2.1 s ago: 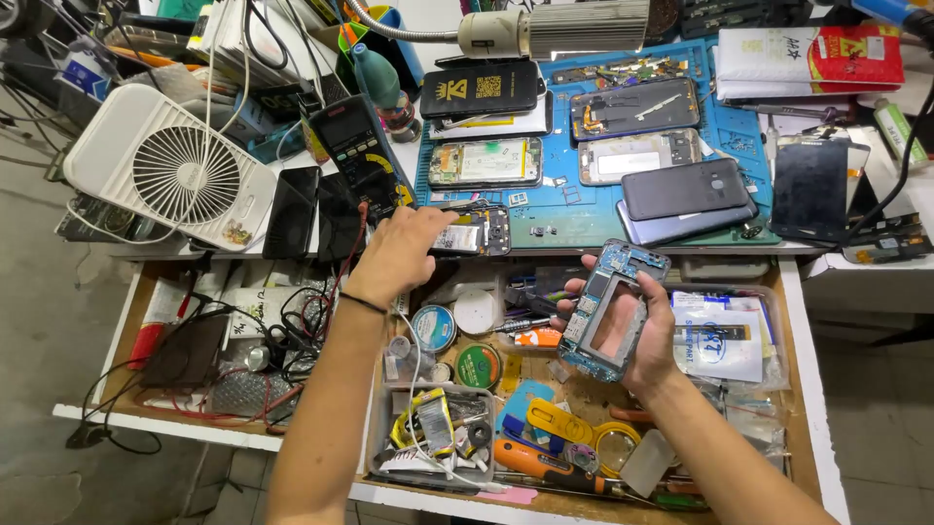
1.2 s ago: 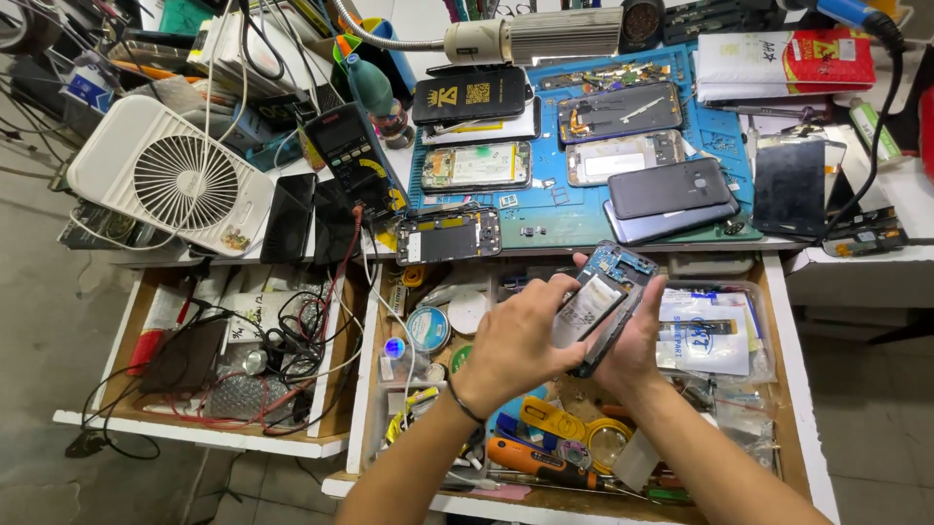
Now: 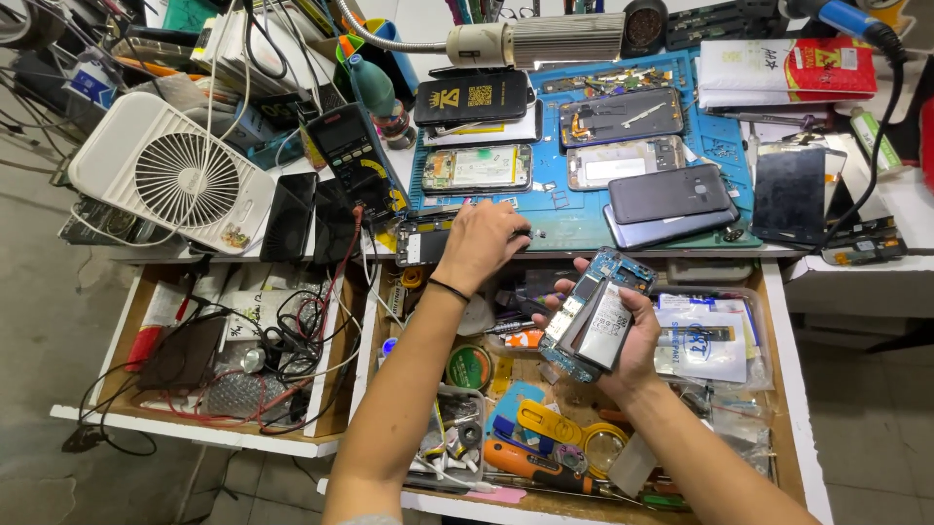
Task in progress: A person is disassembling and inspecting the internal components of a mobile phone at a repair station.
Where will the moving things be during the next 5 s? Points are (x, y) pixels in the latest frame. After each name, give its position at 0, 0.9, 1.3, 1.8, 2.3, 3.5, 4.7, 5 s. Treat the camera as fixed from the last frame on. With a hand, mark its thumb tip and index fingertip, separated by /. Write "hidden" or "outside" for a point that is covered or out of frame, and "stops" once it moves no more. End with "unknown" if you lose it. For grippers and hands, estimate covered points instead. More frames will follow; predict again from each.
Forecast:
left hand: (523, 240)/(524, 231) (450, 246)/(445, 234) (528, 244)/(533, 231) (539, 239)/(534, 234) (432, 247)/(430, 238) (558, 331)/(541, 279) (556, 356)/(548, 338) (556, 356)/(552, 344)
right hand: (623, 292)/(577, 259) (626, 289)/(580, 258) (630, 288)/(584, 256) (625, 289)/(579, 259) (621, 289)/(575, 261) (644, 283)/(590, 257) (638, 287)/(596, 257) (634, 289)/(593, 258)

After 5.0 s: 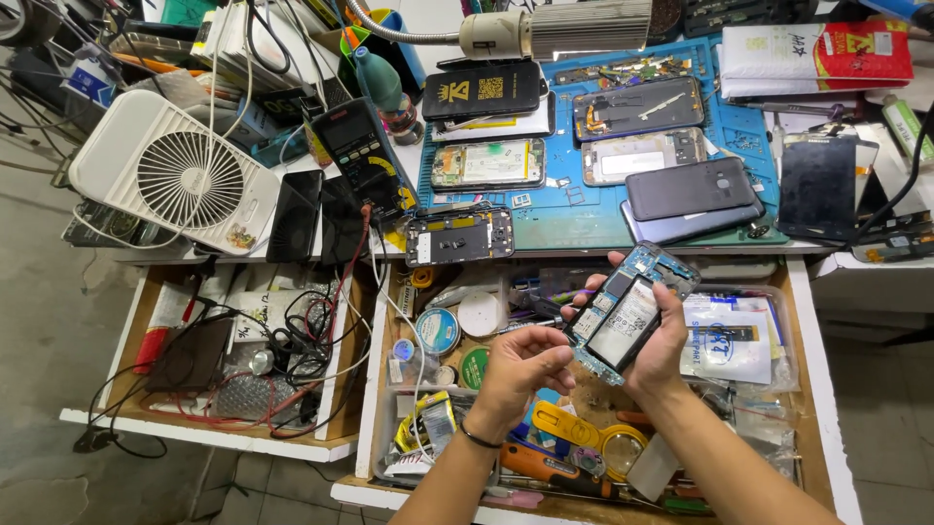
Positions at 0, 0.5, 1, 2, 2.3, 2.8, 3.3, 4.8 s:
opened phone chassis with blue circuit board: (630, 311) (629, 308) (628, 308) (625, 311) (621, 313) (603, 317) (582, 317) (462, 234)
silver phone battery: (625, 324) (626, 323) (624, 322) (622, 322) (619, 325) (598, 333) (569, 331) (454, 239)
black phone midframe with yellow tape: (458, 236) (458, 236) (458, 236) (458, 236) (458, 236) (458, 236) (458, 236) (475, 254)
left hand: (572, 353)/(568, 340) (568, 350)/(570, 338) (569, 349)/(571, 336) (604, 379)/(575, 317) (614, 387)/(580, 317) (605, 371)/(569, 285) (568, 378)/(551, 272) (434, 266)/(465, 198)
right hand: (655, 284)/(610, 252) (656, 284)/(610, 256) (650, 288)/(607, 257) (656, 283)/(606, 258) (678, 279)/(602, 263) (647, 296)/(585, 270) (648, 308)/(574, 270) (646, 289)/(574, 266)

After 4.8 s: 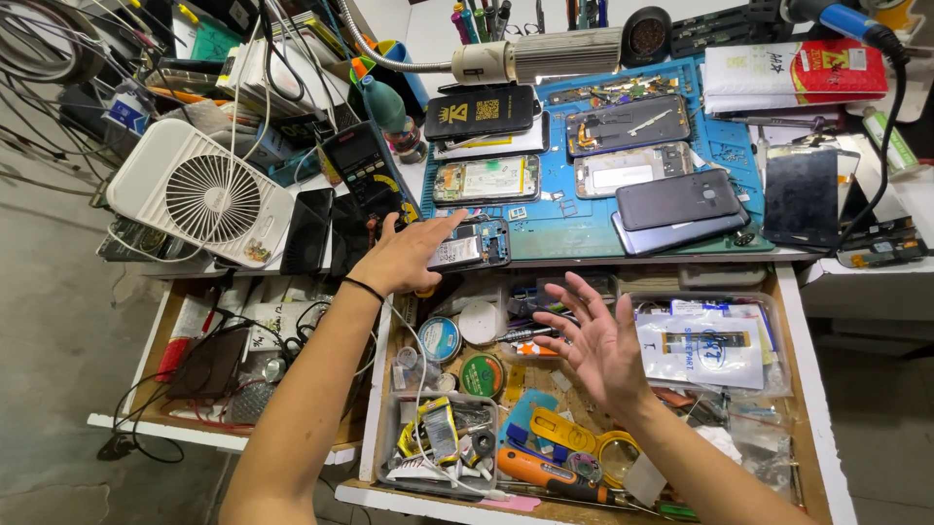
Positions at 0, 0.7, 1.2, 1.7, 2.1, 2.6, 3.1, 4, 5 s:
opened phone chassis with blue circuit board: (461, 246) (462, 248) (492, 231) (584, 309) (583, 315) stops
silver phone battery: (454, 251) (453, 253) (479, 239) (570, 322) (580, 325) stops
black phone midframe with yellow tape: (467, 262) (468, 264) (500, 248) hidden hidden hidden hidden hidden hidden
left hand: (436, 277)/(464, 212) (437, 283)/(466, 213) (464, 282)/(487, 182) (564, 361)/(569, 261) (493, 284)/(501, 258) (493, 314)/(510, 317) (502, 295)/(515, 282) (510, 299)/(515, 275) (508, 303)/(518, 276)
right hand: (632, 295)/(566, 275) (634, 294)/(565, 278) (632, 296)/(562, 278) (571, 310)/(560, 314) (579, 305)/(575, 268) (597, 299)/(588, 269) stops

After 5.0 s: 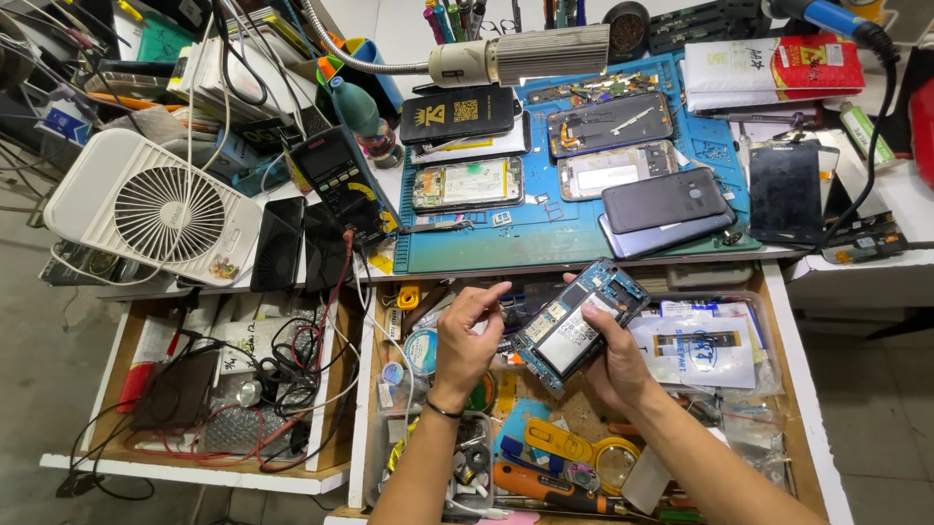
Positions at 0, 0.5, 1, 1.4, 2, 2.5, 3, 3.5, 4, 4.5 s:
left hand: (496, 312)/(506, 284) (493, 308)/(505, 287) (489, 308)/(510, 292) (488, 303)/(499, 281) (475, 307)/(501, 295) (477, 316)/(504, 300) (476, 322)/(502, 311) (478, 320)/(504, 308) (478, 321)/(506, 307) (518, 310)/(510, 277)

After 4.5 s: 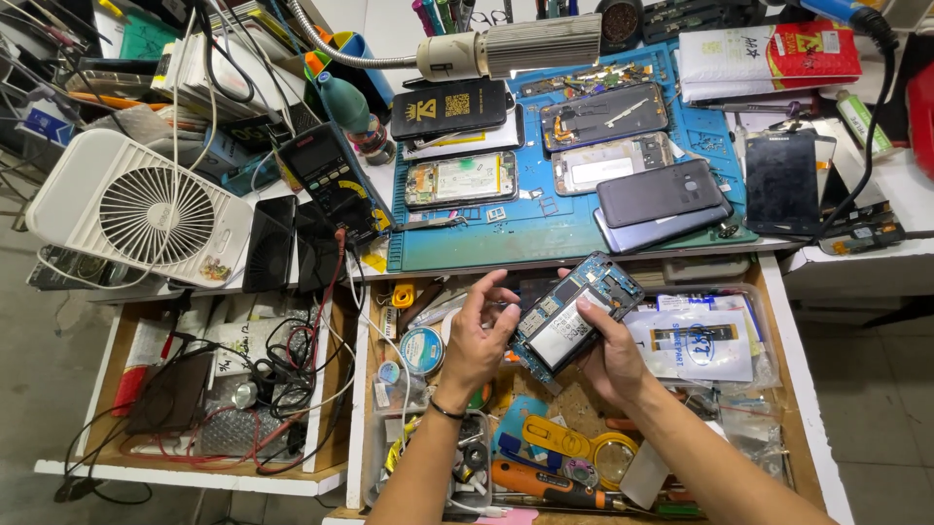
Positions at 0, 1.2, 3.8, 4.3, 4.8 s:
opened phone chassis with blue circuit board: (575, 318) (562, 290) hidden hidden hidden
silver phone battery: (569, 328) (553, 305) hidden hidden hidden
left hand: (513, 308)/(504, 274) (560, 340)/(523, 270) (545, 325)/(525, 269) (538, 324)/(519, 267) (550, 343)/(555, 314)
right hand: (584, 300)/(566, 270) (550, 320)/(556, 292) unknown

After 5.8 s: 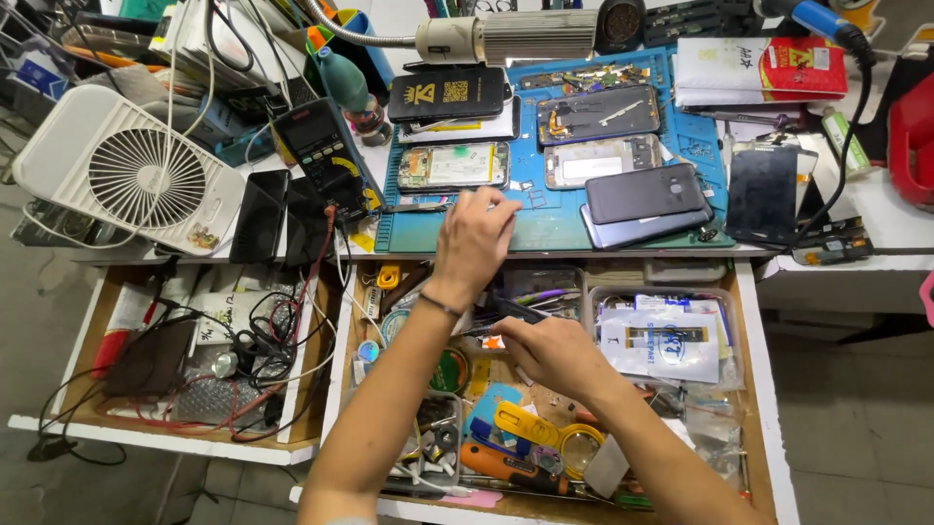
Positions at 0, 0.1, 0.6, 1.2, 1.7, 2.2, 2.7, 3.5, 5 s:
black Samsung back cover: (645, 194) (645, 194) (645, 194) (645, 194) (652, 187) (594, 201) (560, 249) (522, 268) (548, 272)
left hand: (511, 217)/(518, 210) (516, 194)/(520, 192) (523, 176)/(524, 182) (568, 180)/(561, 176) (618, 223)/(631, 163) (548, 201)/(583, 187) (545, 281)/(537, 241) (537, 311)/(487, 315) (524, 309)/(515, 260)
right hand: (507, 340)/(501, 339) (512, 336)/(504, 335) (512, 338)/(506, 338) (512, 332)/(511, 335) (511, 341)/(527, 346) (538, 289)/(528, 269) (578, 267)/(583, 308) (574, 278)/(537, 301) (561, 280)/(553, 315)

